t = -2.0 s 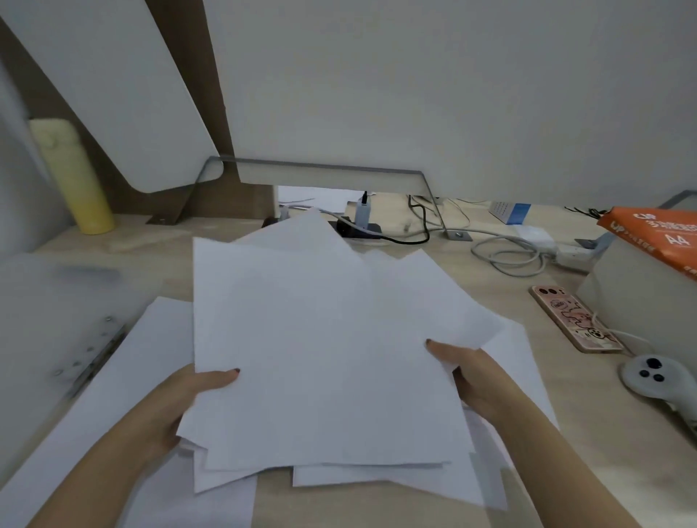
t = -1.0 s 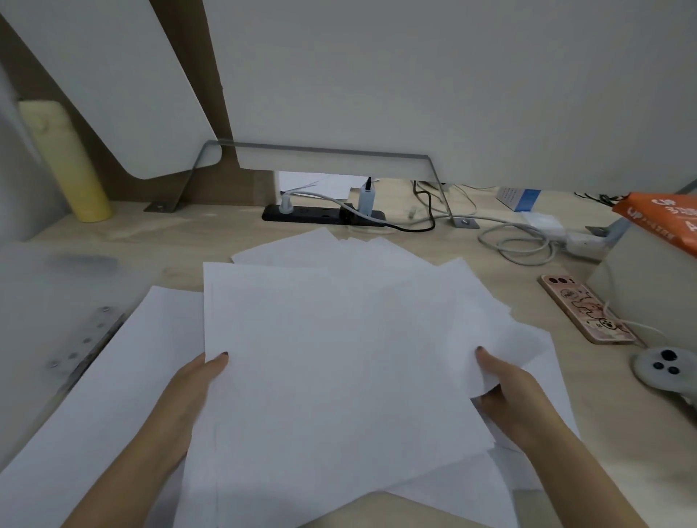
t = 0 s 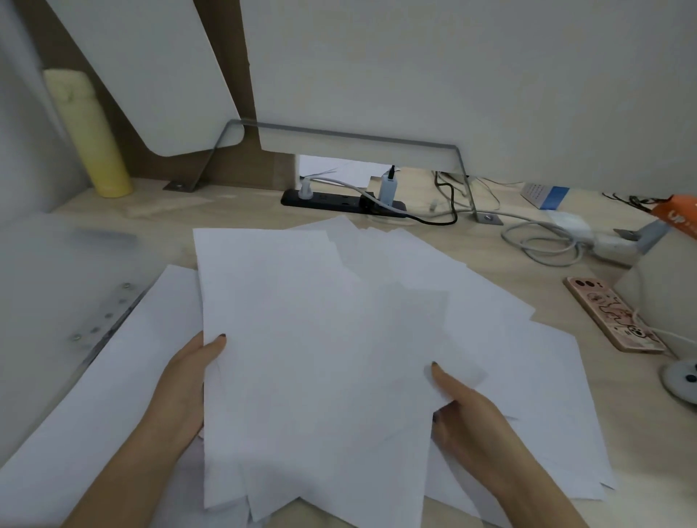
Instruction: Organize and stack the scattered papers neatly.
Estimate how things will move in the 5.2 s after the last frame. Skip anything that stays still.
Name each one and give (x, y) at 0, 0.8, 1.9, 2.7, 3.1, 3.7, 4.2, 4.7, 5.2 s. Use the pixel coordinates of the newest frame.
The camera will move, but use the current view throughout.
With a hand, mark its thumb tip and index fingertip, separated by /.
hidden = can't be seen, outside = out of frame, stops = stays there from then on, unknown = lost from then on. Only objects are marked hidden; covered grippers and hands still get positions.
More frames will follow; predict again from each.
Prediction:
bunch of white paper sheets: (321, 365) (334, 371) (301, 339) (273, 367) (318, 379) (348, 359) (347, 342) (344, 356) (363, 363)
left hand: (227, 336)/(241, 323) (214, 316)/(226, 307) (262, 319)/(256, 312) (222, 340)/(226, 335) (286, 319)/(295, 320) (303, 344)/(307, 326) (298, 336)/(303, 328) (291, 310)/(301, 313) (281, 279)/(280, 296)
right hand: (433, 364)/(409, 349) (460, 345)/(445, 355) (421, 381)/(428, 336) (490, 342)/(478, 339) (412, 328)/(401, 337) (417, 306)/(417, 297) (441, 253)/(434, 251) (481, 170)/(465, 154) (455, 261)/(446, 255)

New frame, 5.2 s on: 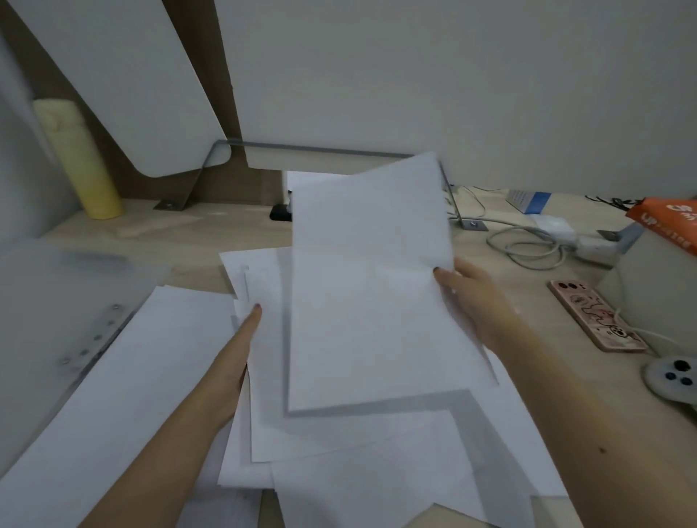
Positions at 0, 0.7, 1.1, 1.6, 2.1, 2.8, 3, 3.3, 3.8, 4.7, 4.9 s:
bunch of white paper sheets: (348, 376) (327, 369) (332, 349) (428, 250) (454, 206) (450, 251) (452, 253) (452, 281) (444, 268) (431, 266) (438, 267)
left hand: (265, 296)/(268, 312) (287, 344)/(290, 343) (288, 336)/(289, 312) (345, 286)/(354, 259) (368, 231)/(369, 199) (384, 243)/(375, 204) (396, 228)/(393, 202) (387, 241)/(379, 217) (382, 231)/(377, 216) (369, 263)/(363, 254) (379, 276)/(370, 263)
right hand: (435, 272)/(425, 266) outside/(330, 415) (361, 389)/(373, 330) (502, 273)/(486, 252) (549, 235)/(504, 210) (529, 275)/(493, 247) (523, 247)/(502, 231) (526, 285)/(498, 260) (500, 271)/(480, 252) (490, 293)/(474, 278) (509, 294)/(485, 279)

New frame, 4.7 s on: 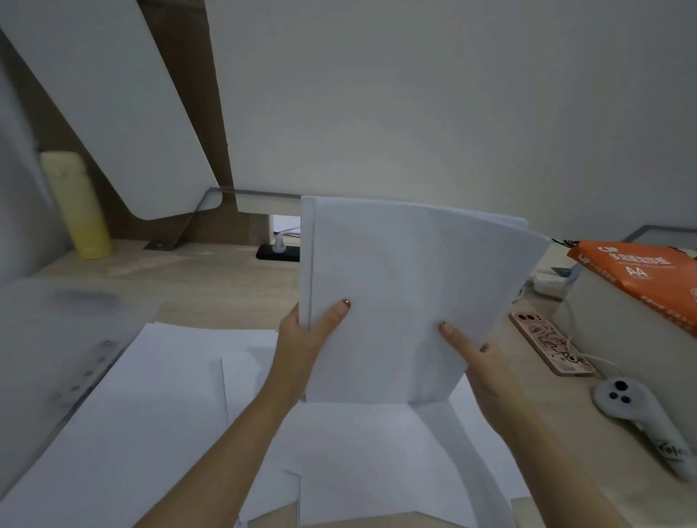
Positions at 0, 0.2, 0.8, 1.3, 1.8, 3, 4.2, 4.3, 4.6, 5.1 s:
bunch of white paper sheets: (397, 299) (404, 300) (219, 355) (121, 447) (175, 440) hidden hidden hidden hidden hidden
bunch of white paper sheets: (381, 452) (381, 452) (381, 452) (381, 452) (381, 452) (437, 392) (444, 382) (448, 342) (470, 225) (454, 288)
left hand: (345, 298)/(340, 290) (355, 309)/(346, 298) (146, 314)/(156, 300) (47, 396)/(60, 385) (108, 406)/(116, 374) (399, 355)/(366, 324) (387, 350)/(388, 345) (391, 332)/(390, 319) (394, 256)/(398, 243) (400, 293)/(390, 273)
right hand: (445, 322)/(435, 310) (459, 321)/(445, 311) (310, 385)/(291, 378) (241, 441)/(240, 404) (294, 419)/(288, 390) (501, 445)/(507, 405) (484, 391)/(472, 362) (492, 357)/(481, 332) (519, 261)/(503, 244) (474, 308)/(464, 288)

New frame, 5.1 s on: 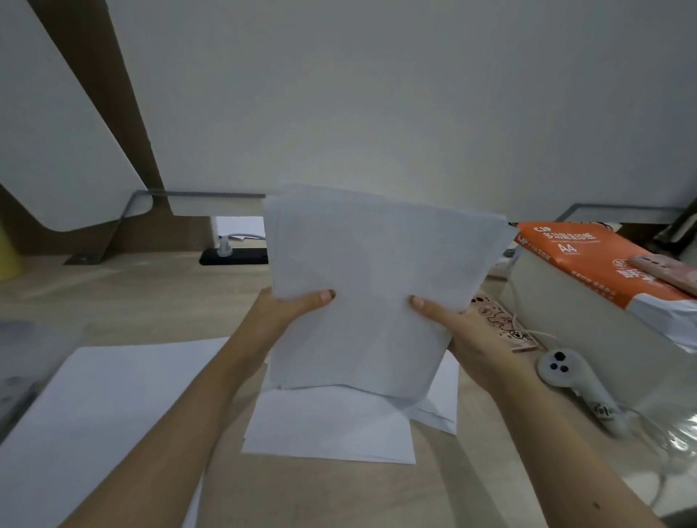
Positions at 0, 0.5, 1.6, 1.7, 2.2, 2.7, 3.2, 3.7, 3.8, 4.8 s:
bunch of white paper sheets: (376, 288) (339, 292) (58, 496) hidden hidden hidden hidden hidden hidden hidden
bunch of white paper sheets: (348, 419) (348, 419) (348, 419) (348, 419) (352, 373) (363, 379) (381, 413) (386, 382) (393, 365) (373, 275)
left hand: (339, 293)/(330, 272) (295, 289)/(291, 285) (34, 440)/(31, 404) (66, 421)/(69, 387) (273, 390)/(264, 365) (298, 402)/(276, 366) (315, 410)/(296, 379) (301, 364)/(290, 363) (301, 347)/(297, 344) (216, 244)/(233, 250)
right hand: (415, 300)/(406, 280) (398, 314)/(388, 305) (214, 420)/(217, 460) (282, 377)/(274, 396) (409, 344)/(428, 322) (423, 348)/(439, 341) (419, 366)/(422, 366) (433, 358)/(433, 343) (445, 354)/(440, 330) (491, 281)/(476, 265)

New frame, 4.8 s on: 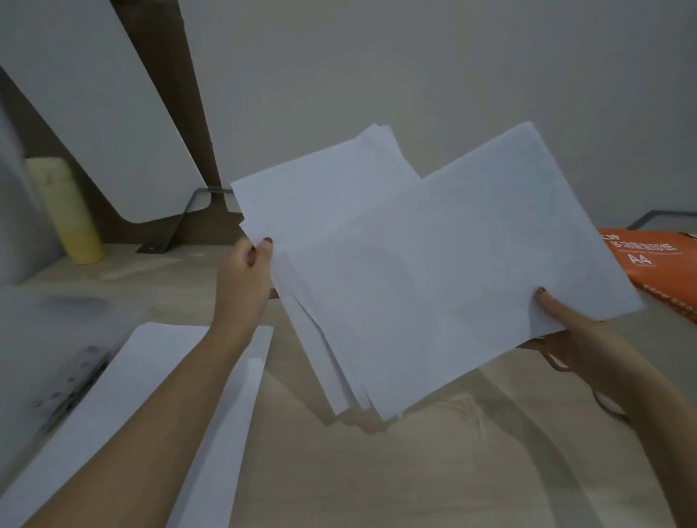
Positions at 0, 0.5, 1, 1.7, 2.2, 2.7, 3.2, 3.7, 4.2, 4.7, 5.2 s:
stack of white paper: (136, 408) (136, 408) (136, 408) (136, 408) (136, 408) (136, 408) (136, 408) (163, 478) (177, 526) outside (247, 305)
bunch of white paper sheets: (414, 272) (413, 299) (404, 359) (383, 302) (384, 321) (181, 419) (138, 452) hidden hidden hidden hidden
left hand: (265, 236)/(280, 243) (262, 281)/(278, 284) (321, 268)/(335, 262) (327, 267)/(330, 259) (333, 321)/(333, 306) (143, 347)/(158, 348) (109, 417)/(95, 385) (87, 474)/(100, 445) outside (127, 501)/(141, 491) (196, 344)/(180, 310)
right hand: (543, 288)/(527, 271) (537, 290)/(527, 274) (450, 278)/(443, 285) (448, 293)/(436, 281) (436, 339)/(431, 339) (282, 405)/(267, 404) (255, 447)/(271, 440) (260, 450)/(273, 409) (276, 483)/(282, 434) (277, 486)/(259, 446) (342, 311)/(325, 295)

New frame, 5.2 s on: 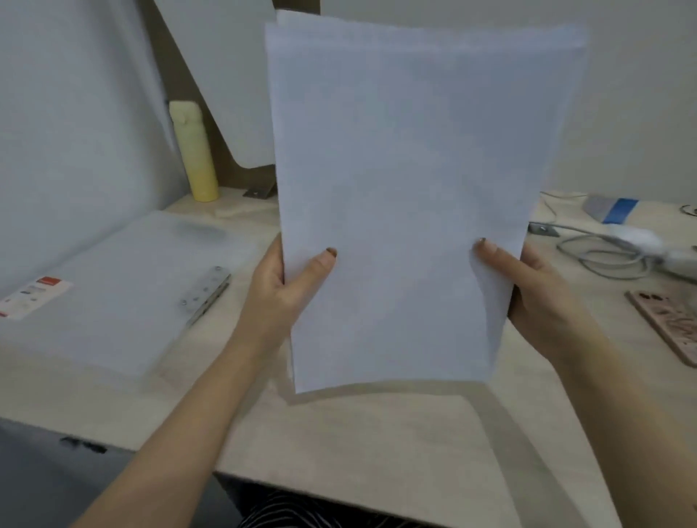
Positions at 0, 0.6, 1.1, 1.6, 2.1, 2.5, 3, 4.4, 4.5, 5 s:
stack of white paper: (405, 218) (471, 243) (470, 230) (472, 221) (471, 229) (466, 234) (475, 240) (456, 241) (450, 241) (443, 242)
left hand: (344, 254)/(331, 223) (412, 218)/(394, 196) (390, 94)/(390, 107) (407, 142)/(392, 130) (401, 193)/(394, 177) (403, 68)/(402, 105) (358, 112)/(391, 110) (541, 180)/(503, 169) (536, 168)/(501, 156) (355, 192)/(353, 194)
right hand: (483, 244)/(461, 228) (552, 274)/(508, 239) (543, 257)/(507, 220) (557, 232)/(514, 209) (567, 252)/(517, 219) (515, 269)/(514, 234) (560, 252)/(517, 226) (520, 261)/(492, 239) (518, 289)/(479, 268) (541, 274)/(528, 249)

